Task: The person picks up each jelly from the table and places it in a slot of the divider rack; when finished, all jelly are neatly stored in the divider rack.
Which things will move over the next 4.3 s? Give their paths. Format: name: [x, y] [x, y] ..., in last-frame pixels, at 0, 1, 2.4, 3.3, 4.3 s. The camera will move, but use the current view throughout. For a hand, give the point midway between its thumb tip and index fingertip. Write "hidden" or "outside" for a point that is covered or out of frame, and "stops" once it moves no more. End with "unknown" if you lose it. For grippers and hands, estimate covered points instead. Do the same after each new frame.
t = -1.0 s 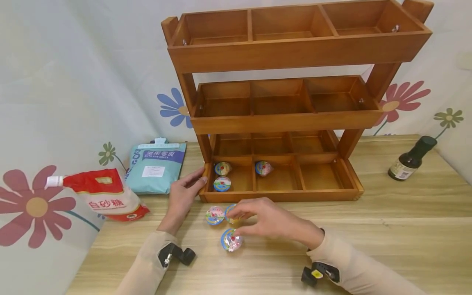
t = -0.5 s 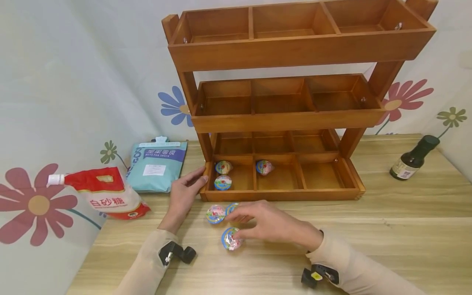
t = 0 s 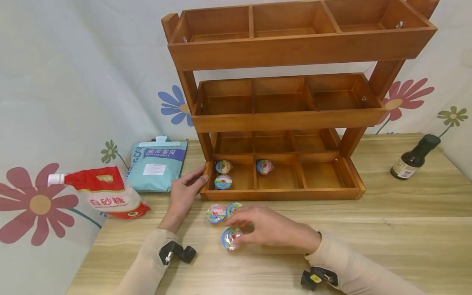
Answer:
pink jelly cup with blue-rimmed lid: [232, 238] [233, 239] [243, 214] [258, 185] [266, 178]
right hand: [224, 232] [226, 240] [234, 212] [252, 186] [260, 177]

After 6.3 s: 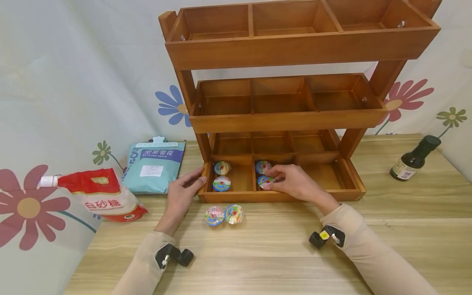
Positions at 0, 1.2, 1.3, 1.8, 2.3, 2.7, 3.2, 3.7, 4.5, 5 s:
yellow jelly cup with blue-rimmed lid: [234, 214] [234, 214] [234, 214] [234, 214] [234, 214] [234, 214] [233, 216] [234, 217] [235, 217] [241, 205]
right hand: [261, 180] [265, 175] [264, 174] [245, 189] [237, 201] [233, 208] [230, 214] [229, 215] [230, 215] [237, 204]

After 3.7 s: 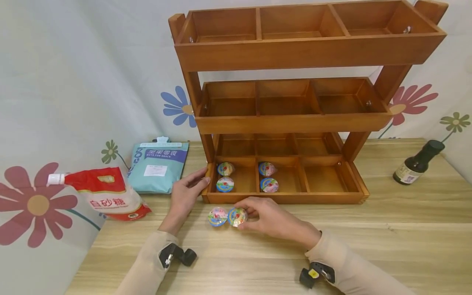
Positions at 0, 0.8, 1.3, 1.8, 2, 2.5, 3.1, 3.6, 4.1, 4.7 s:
yellow jelly cup with blue-rimmed lid: [237, 217] [239, 218] [245, 206] [267, 189] [275, 183] [285, 173] [293, 170] [301, 164] [308, 161] [312, 161]
right hand: [232, 215] [234, 216] [240, 205] [261, 190] [268, 183] [279, 173] [287, 169] [295, 164] [302, 161] [306, 160]

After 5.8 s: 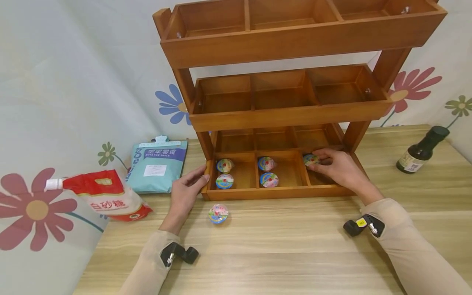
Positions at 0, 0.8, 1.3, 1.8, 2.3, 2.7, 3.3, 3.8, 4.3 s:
right hand: [304, 159] [307, 157] [300, 155] [280, 169] [250, 185] [228, 194] [216, 201] [216, 209] [212, 214]

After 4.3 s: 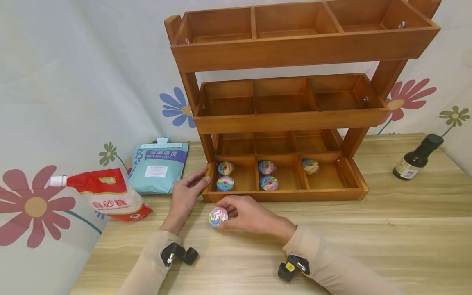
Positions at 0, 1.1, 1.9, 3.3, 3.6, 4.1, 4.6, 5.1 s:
pink jelly cup with blue-rimmed lid: [218, 217] [218, 218] [224, 203] [286, 173] [296, 168] [307, 165] [313, 164] [316, 166]
right hand: [213, 215] [212, 217] [219, 202] [279, 173] [289, 167] [299, 164] [306, 163] [309, 165]

